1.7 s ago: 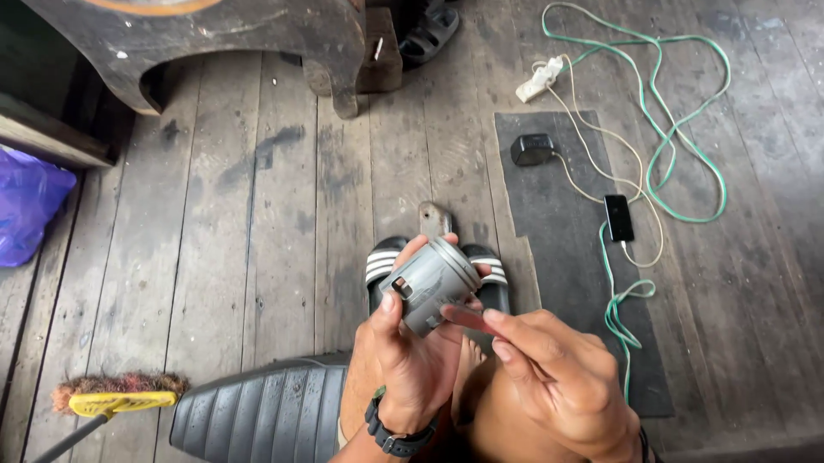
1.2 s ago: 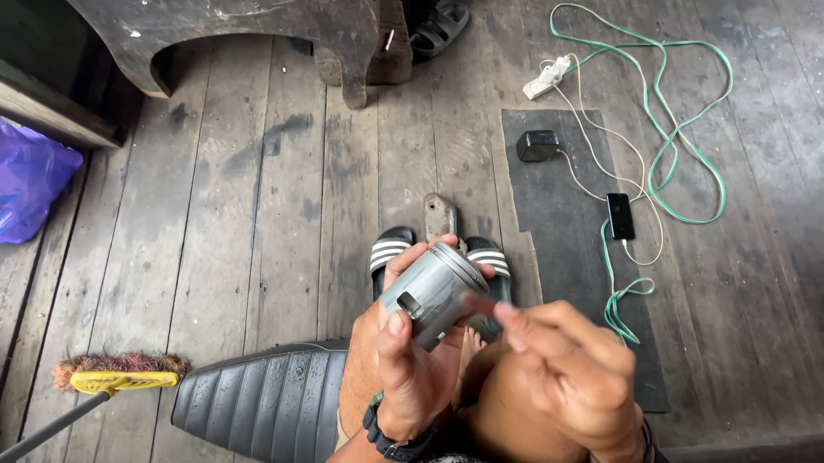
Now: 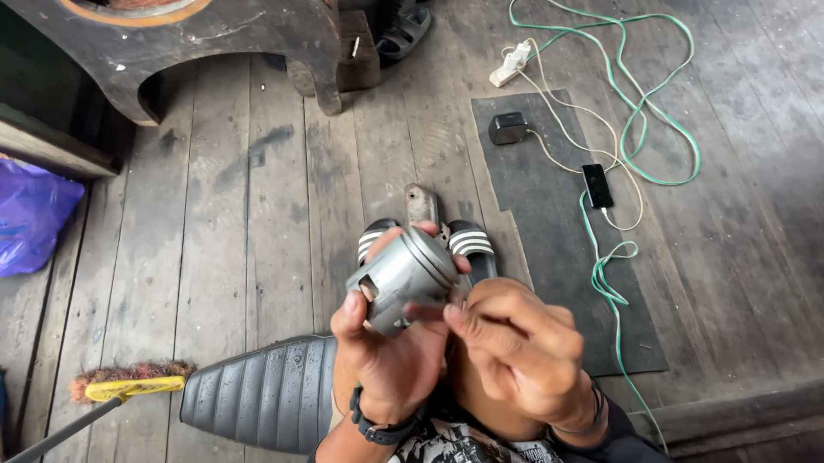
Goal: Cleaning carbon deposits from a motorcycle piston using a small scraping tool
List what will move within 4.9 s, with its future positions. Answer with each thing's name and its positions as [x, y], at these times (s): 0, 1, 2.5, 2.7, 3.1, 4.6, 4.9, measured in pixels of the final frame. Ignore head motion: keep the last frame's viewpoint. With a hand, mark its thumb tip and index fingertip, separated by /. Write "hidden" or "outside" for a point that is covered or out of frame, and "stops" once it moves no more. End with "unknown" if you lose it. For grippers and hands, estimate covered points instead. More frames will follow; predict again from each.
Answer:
small red-handled brush: [438, 314] [432, 295] [430, 289] [410, 321] [426, 306] [428, 301] [413, 317]
left hand: [355, 301]/[403, 228] [346, 276]/[376, 230] [356, 283]/[374, 241] [354, 283]/[377, 240] [361, 281]/[384, 240] [360, 277]/[385, 236] [356, 275]/[383, 237]
right hand: [459, 323]/[448, 316] [447, 350]/[447, 302] [462, 312]/[439, 293] [445, 323]/[429, 312] [458, 320]/[435, 307] [454, 315]/[440, 309] [446, 332]/[420, 320]

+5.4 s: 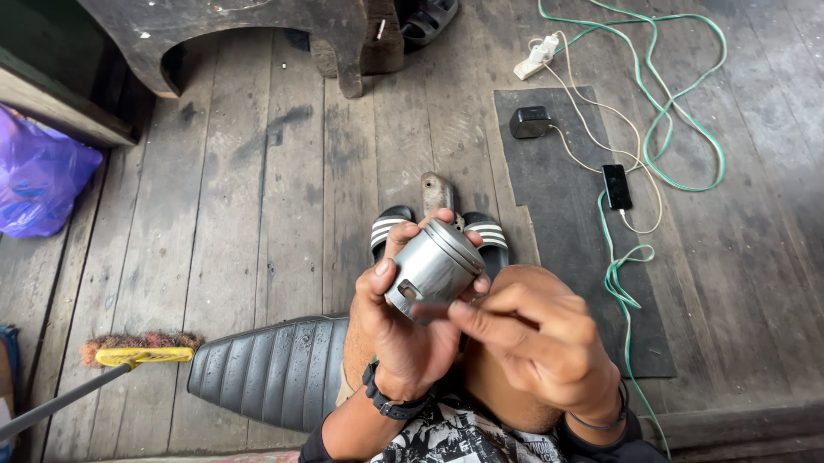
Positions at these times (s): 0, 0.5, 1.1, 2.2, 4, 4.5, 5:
silver motorcycle piston: [433, 269] [437, 266] [433, 261] [447, 256] [451, 254] [466, 253] [426, 242]
small red-handled brush: [444, 311] [450, 306] [445, 303] [480, 271] hidden hidden [322, 237]
left hand: [385, 265]/[414, 229] [391, 264]/[420, 227] [389, 259]/[418, 222] [398, 251]/[432, 218] [408, 255]/[436, 221] [424, 248]/[450, 216] [384, 238]/[424, 209]
right hand: [471, 329]/[453, 314] [474, 327]/[457, 312] [474, 320]/[456, 308] [502, 284]/[493, 270] unknown

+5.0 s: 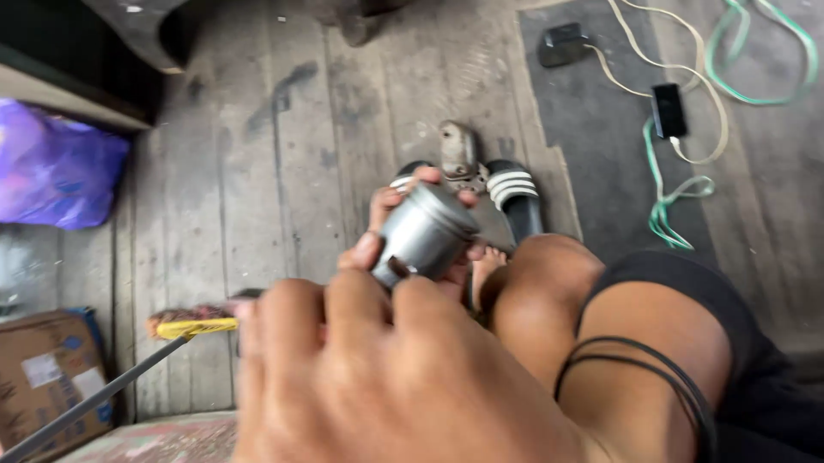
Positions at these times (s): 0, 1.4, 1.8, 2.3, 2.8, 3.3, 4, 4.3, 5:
silver motorcycle piston: [424, 238] [427, 236] [427, 233] [451, 217] [432, 234] [420, 250] [419, 239] [421, 240] [424, 252]
small red-handled brush: [245, 306] [465, 249] [451, 262] [462, 271] [461, 272] [444, 302] [472, 253] [452, 278] [476, 252]
left hand: [376, 238]/[419, 200] [379, 239]/[400, 198] [382, 237]/[403, 199] [405, 216]/[430, 179] [382, 231]/[400, 198] [368, 250]/[390, 208] [371, 240]/[390, 203] [373, 240]/[391, 201] [383, 261]/[395, 220]
right hand: [454, 287]/[427, 204] [512, 297]/[466, 266] [496, 299]/[456, 279] [517, 295]/[478, 275] [511, 294]/[472, 277] [496, 302]/[456, 295] [501, 279]/[475, 261] [498, 289]/[466, 273] [500, 279]/[475, 264]

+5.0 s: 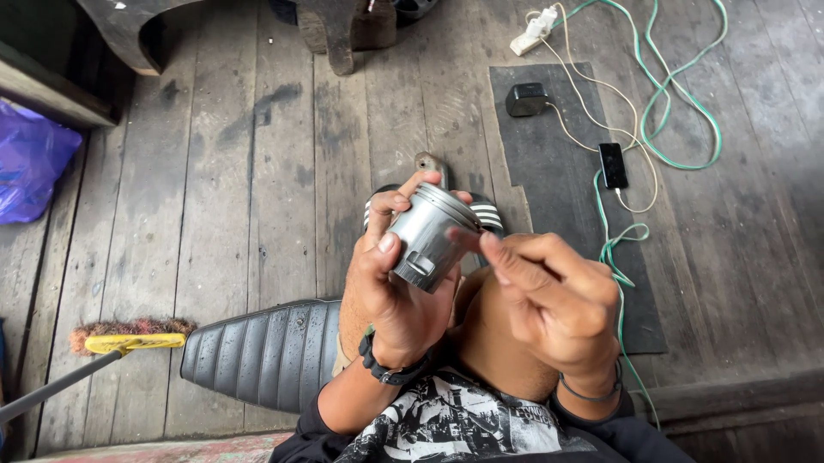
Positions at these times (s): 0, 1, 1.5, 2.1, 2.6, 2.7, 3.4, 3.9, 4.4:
small red-handled brush: [475, 242] [457, 264] [466, 248] [429, 291] [431, 285] [449, 259] [442, 270] [443, 272] [440, 280]
left hand: [392, 243]/[404, 206] [382, 248]/[400, 211] [384, 249]/[398, 209] [375, 246]/[397, 207] [375, 244]/[395, 205] [375, 243]/[392, 206] [380, 247]/[394, 209] [387, 251]/[397, 215] [387, 250]/[399, 215]
right hand: [495, 269]/[476, 250] [486, 278]/[466, 262] [496, 268]/[477, 246] [467, 292]/[443, 282] [470, 287]/[447, 276] [475, 282]/[452, 270] stops

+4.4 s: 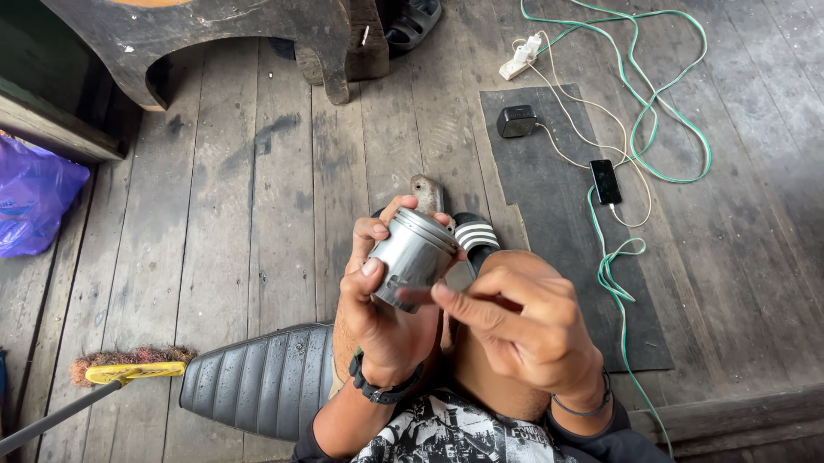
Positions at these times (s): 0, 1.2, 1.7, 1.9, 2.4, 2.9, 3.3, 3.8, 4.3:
small red-handled brush: [427, 296] [450, 268] [450, 265] [432, 288] [429, 290] [435, 284] [448, 267] [435, 285] [430, 297]
right hand: [459, 301]/[440, 287] [470, 290]/[448, 275] [471, 287]/[451, 275] [466, 301]/[439, 287] [462, 297]/[442, 283] [468, 296]/[448, 280] [468, 291]/[450, 275] [460, 298]/[440, 286] [460, 299]/[442, 287]

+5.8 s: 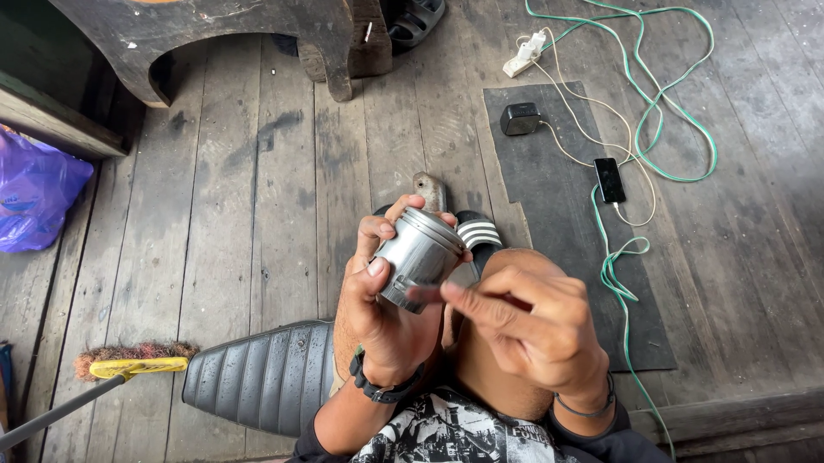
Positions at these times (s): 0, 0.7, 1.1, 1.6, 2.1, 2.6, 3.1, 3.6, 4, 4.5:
small red-handled brush: [436, 295] [452, 273] [446, 281] [450, 273] [456, 265] [460, 263] [466, 257] [459, 262] [453, 274] [454, 275]
right hand: [469, 301]/[447, 288] [479, 293]/[459, 275] [471, 295]/[454, 282] [474, 290]/[458, 273] [478, 286]/[459, 268] [481, 284]/[465, 266] [487, 289]/[467, 264] [483, 289]/[463, 267] [478, 296]/[460, 276] [474, 296]/[457, 277]

